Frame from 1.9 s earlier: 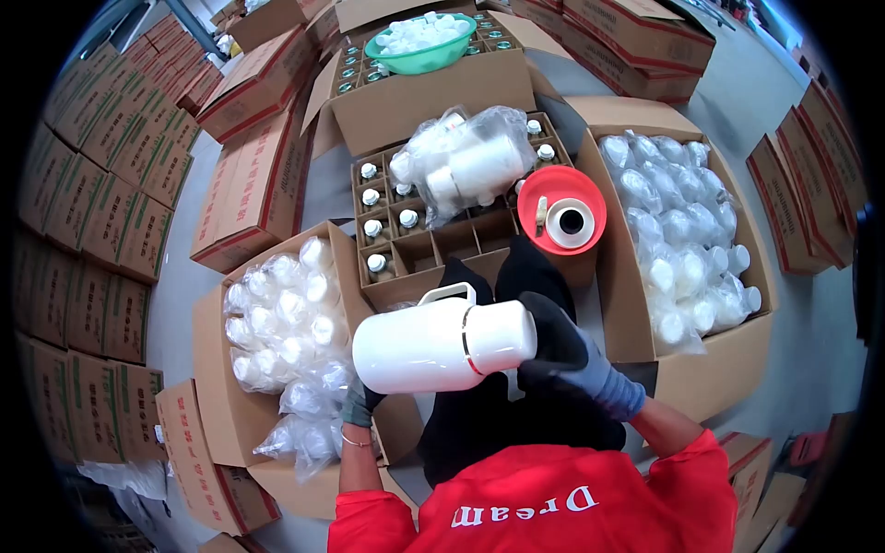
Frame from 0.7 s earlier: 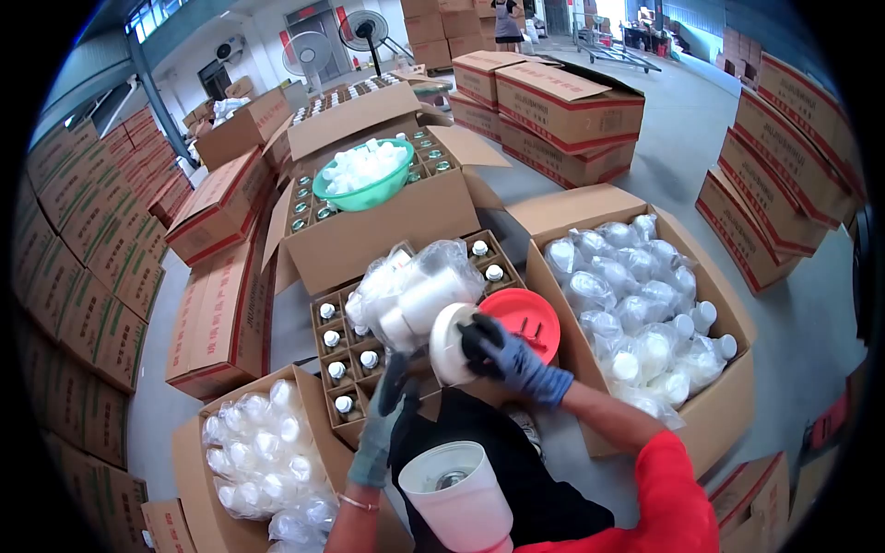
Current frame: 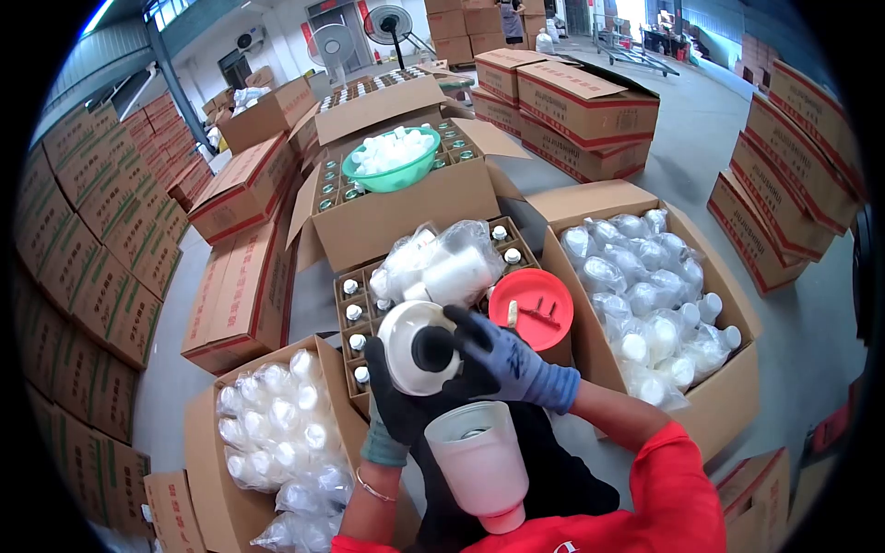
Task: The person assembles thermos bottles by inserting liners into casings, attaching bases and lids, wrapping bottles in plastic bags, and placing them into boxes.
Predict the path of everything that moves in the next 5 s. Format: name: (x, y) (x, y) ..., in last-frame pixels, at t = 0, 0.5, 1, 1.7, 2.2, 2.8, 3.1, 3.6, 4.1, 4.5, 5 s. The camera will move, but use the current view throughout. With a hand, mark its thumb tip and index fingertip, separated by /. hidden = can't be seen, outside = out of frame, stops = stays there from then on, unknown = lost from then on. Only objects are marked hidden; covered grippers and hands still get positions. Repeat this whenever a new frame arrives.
cream-white thermos with handle: (481, 466) (481, 466) (484, 473) (514, 499) (519, 463) (509, 455) (486, 442) (426, 452) (412, 446) (414, 452) (421, 445)
white round base with black center: (422, 347) (454, 365) (471, 423) (551, 480) (587, 448) (561, 422) (541, 406) (448, 401) (434, 406) (453, 425) (468, 423)
red two-pronged wrench: (538, 315) (538, 315) (538, 315) (538, 315) (538, 315) (538, 315) (538, 315) (533, 311) (503, 333) (492, 432) (468, 396)
left hand: (445, 388)/(425, 333) (458, 409)/(454, 362) (470, 452)/(479, 420) (485, 481)/(487, 462) (491, 494)/(516, 466) (471, 445)/(478, 426) (451, 443)/(459, 417) (375, 430)/(381, 432) (380, 421)/(385, 412) (394, 419)/(400, 418) (365, 434)/(372, 425)
right hand: (457, 373)/(440, 333) (469, 367)/(451, 357) (465, 400)/(458, 393) (570, 488)/(588, 469) (561, 425)/(537, 431) (548, 412)/(543, 370) (536, 405)/(523, 368) (534, 323)/(539, 302) (497, 347)/(483, 335) (486, 420)/(462, 417) (463, 413)/(456, 401)

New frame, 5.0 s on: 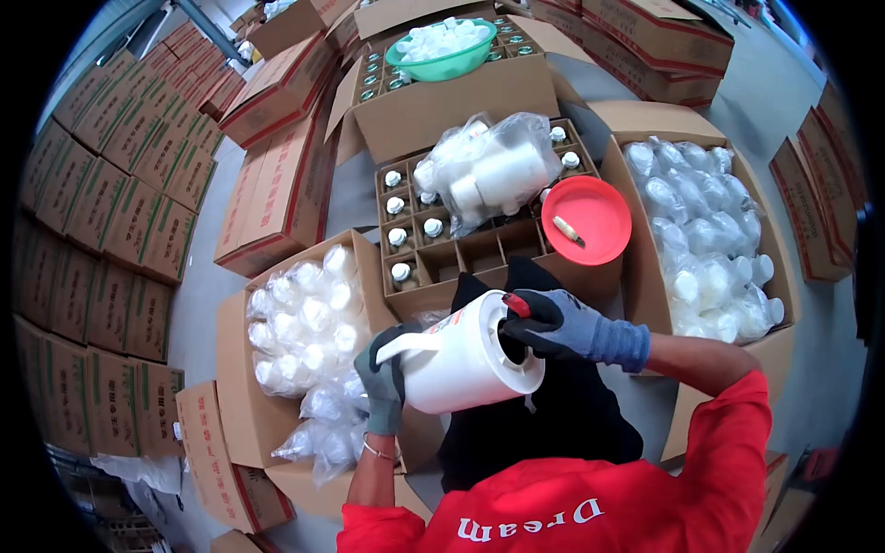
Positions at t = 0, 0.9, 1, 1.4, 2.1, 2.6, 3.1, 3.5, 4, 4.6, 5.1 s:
cream-white thermos with handle: (456, 359) (525, 399) (527, 390) (527, 390) (527, 390) (527, 390) (527, 390) (525, 413) (474, 345) (707, 182) (720, 191)
red two-pronged wrench: (520, 310) (591, 210) stops
small cream-handled knife: (567, 231) (573, 229) (576, 215) (585, 214) stops
clear plastic bag: hidden (434, 299) (434, 299) (460, 329) (450, 186) (474, 228) (503, 342) (528, 400) (487, 347) (713, 184) (722, 192)
left hand: (395, 344)/(405, 333) (485, 398)/(495, 359) (439, 369)/(430, 331) (440, 327)/(438, 330) (427, 197)/(413, 173) (462, 226)/(459, 214) (467, 429)/(482, 415) (475, 436)/(470, 411) (422, 384)/(426, 390) (693, 209)/(696, 209) (705, 214)/(715, 216)
right hand: (512, 331)/(505, 314) (588, 255)/(571, 229) (589, 245)/(573, 219) (522, 257)/(518, 244) (475, 163)/(464, 177) (512, 227)/(506, 190) (580, 408)/(578, 390) (597, 483)/(589, 469) (709, 362)/(715, 339) (742, 294)/(744, 290) (742, 296)/(743, 293)

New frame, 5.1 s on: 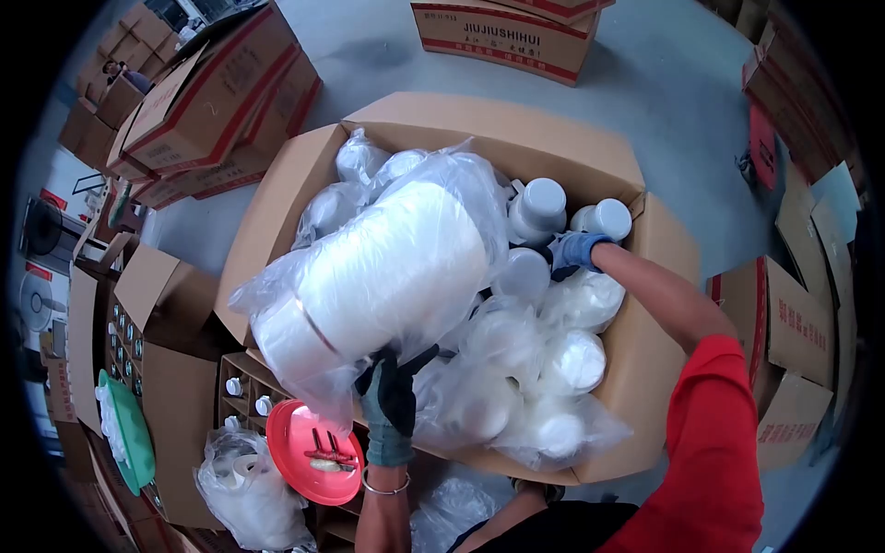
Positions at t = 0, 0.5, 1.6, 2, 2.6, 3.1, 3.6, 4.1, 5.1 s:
cream-white thermos with handle: (373, 281) (466, 249) hidden hidden (528, 264) (528, 264) (528, 264) (528, 264) hidden
clear plastic bag: (378, 279) (463, 253) hidden hidden (529, 264) (529, 264) (529, 264) (529, 264) hidden
pale gray thermos casing: (520, 286) (635, 192) (510, 263) (480, 254) (425, 264) (461, 274) (461, 274) (472, 278) outside
pale gray cup lid: (524, 271) (692, 146) (431, 324) (402, 315) (368, 334) (399, 358) (399, 358) (451, 363) outside
left hand: (393, 360)/(404, 352) (447, 331)/(448, 314) (501, 336)/(509, 325) (473, 329)/(475, 312) (436, 337)/(426, 321) (570, 337)/(565, 323) (566, 330)/(559, 329) (568, 326)/(534, 293) outside
right hand: (554, 271)/(549, 257) (695, 236)/(686, 212) (521, 380)/(517, 345) (598, 280)/(591, 264) (557, 242)/(551, 245) (583, 250)/(570, 257) (581, 254)/(584, 260) (592, 243)/(600, 244) outside

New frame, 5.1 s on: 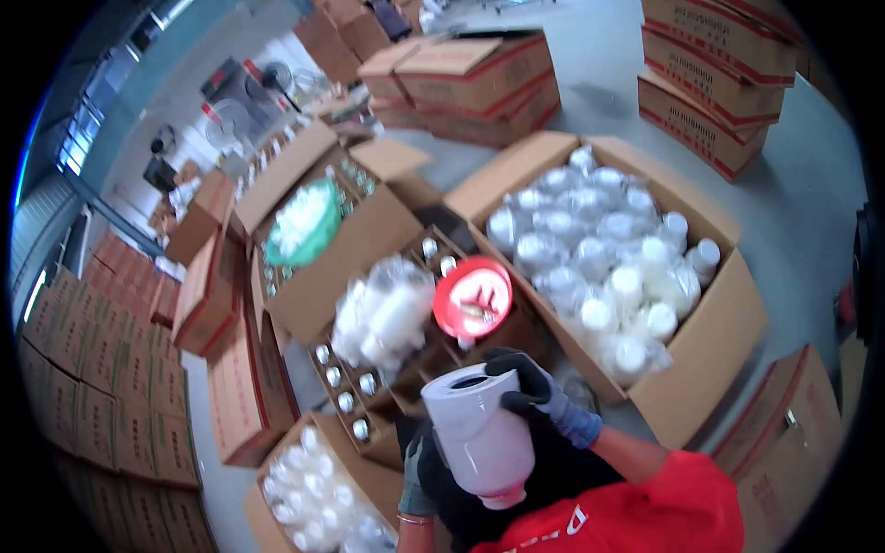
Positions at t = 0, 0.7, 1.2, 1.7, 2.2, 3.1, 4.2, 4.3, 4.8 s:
pale gray thermos casing: (481, 435) (461, 524) (457, 509) (462, 506) (452, 509) (433, 503) (393, 429) (398, 428) (407, 441)
gray round base with black center: (469, 382) (427, 497) (435, 472) (437, 470) (421, 478) (459, 317) (477, 299) stops
pale gray cup lid: (505, 496) hidden hidden hidden hidden hidden hidden hidden (459, 372)
left hand: (435, 440)/(433, 416) (403, 499)/(417, 482) (408, 498)/(401, 471) (383, 501)/(397, 484) (412, 504)/(394, 470) (413, 523)/(410, 491) (372, 465)/(349, 442) (378, 463)/(355, 442) (348, 467)/(367, 451)
right hand: (501, 407)/(495, 366) (441, 519)/(423, 513) (459, 476)/(439, 465) (462, 456)/(450, 440) (447, 466)/(431, 441) (450, 322)/(458, 306) (554, 483)/(565, 480) (553, 477)/(565, 469) (415, 429)/(409, 386)

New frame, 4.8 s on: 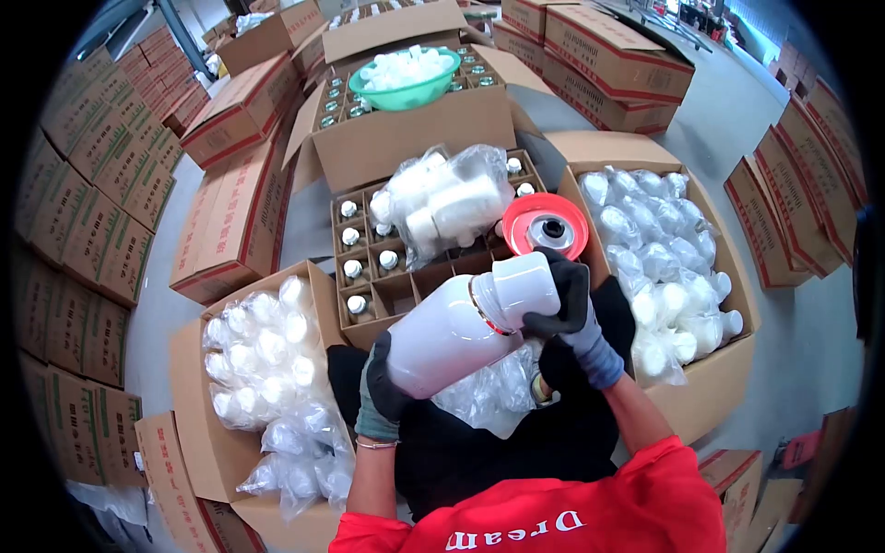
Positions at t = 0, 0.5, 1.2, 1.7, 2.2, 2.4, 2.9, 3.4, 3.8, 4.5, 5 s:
pale gray thermos casing: (445, 335) (433, 302) (461, 294) (499, 403) (486, 407) (486, 399) (482, 404) (482, 404) (485, 408) (451, 443) (422, 411)
pale gray cup lid: (527, 288) (564, 316) (567, 293) hidden hidden hidden hidden hidden hidden (541, 447) (478, 410)
silver glass liner with white stopper: (357, 306) (357, 306) (357, 306) (357, 306) (358, 303) (356, 310) (397, 237) (473, 294) (478, 345) hidden hidden
left hand: (377, 338)/(402, 326) (368, 307)/(356, 279) (400, 304)/(391, 285) (485, 419)/(485, 393) (370, 305)/(352, 287) (370, 313)/(357, 296) (403, 271)/(371, 229) (437, 315)/(413, 265) (477, 360)/(476, 317) (426, 418)/(412, 378) (423, 434)/(410, 399)
right hand: (524, 318)/(549, 264) (536, 344)/(576, 294) (550, 328)/(568, 268) (560, 363)/(553, 345) (468, 319)/(457, 312) (469, 301)/(459, 298) (452, 220)/(422, 234) (497, 265)/(468, 256) (487, 363)/(480, 323) (539, 452)/(543, 405) (521, 433)/(489, 452)

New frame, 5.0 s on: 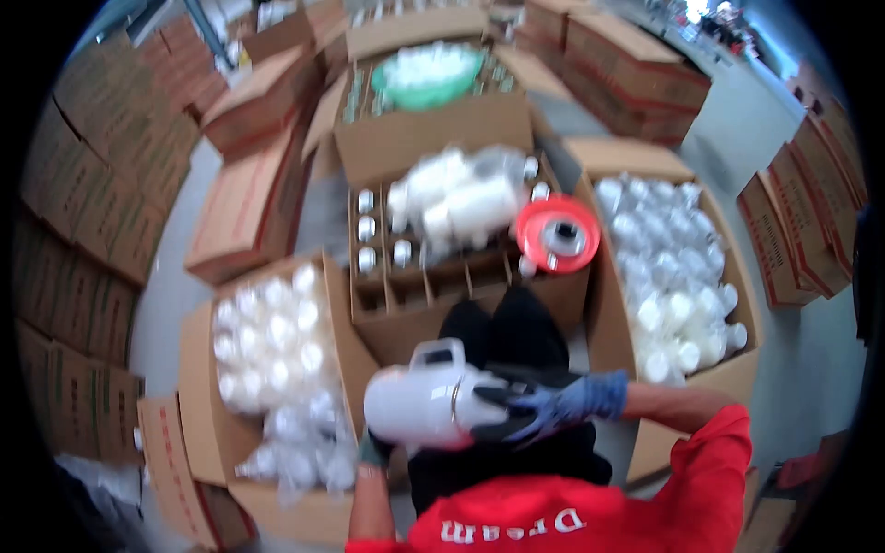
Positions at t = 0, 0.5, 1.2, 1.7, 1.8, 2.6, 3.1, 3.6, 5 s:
pale gray thermos casing: (426, 404) (420, 388) (407, 393) (406, 395) (410, 395) (418, 384) (489, 428) (492, 390) (521, 433)
gray round base with black center: (563, 236) (563, 236) (563, 236) (563, 236) (563, 236) (563, 236) (563, 236) (560, 234) (498, 284)
pale gray cup lid: (483, 404) (504, 433) (500, 427) (504, 440) (504, 419) (503, 398) hidden hidden hidden
silver glass liner with white stopper: hidden (461, 365) (447, 377) (448, 389) (458, 389) (478, 389) (495, 389) (489, 363) (519, 395)
left hand: (425, 426)/(415, 391) (433, 415)/(423, 379) (416, 418)/(401, 388) (418, 404)/(407, 374) (419, 402)/(408, 372) (400, 351)/(398, 308) (500, 396)/(497, 383) (506, 357)/(504, 342) (512, 317)/(505, 268)
right hand: (524, 428)/(491, 445) (514, 435)/(496, 376) (436, 404)/(437, 336) (502, 460)/(494, 407) (506, 440)/(498, 383) (502, 419)/(504, 371) (565, 362)/(574, 358) (556, 236)/(553, 221) (504, 279)/(481, 254)

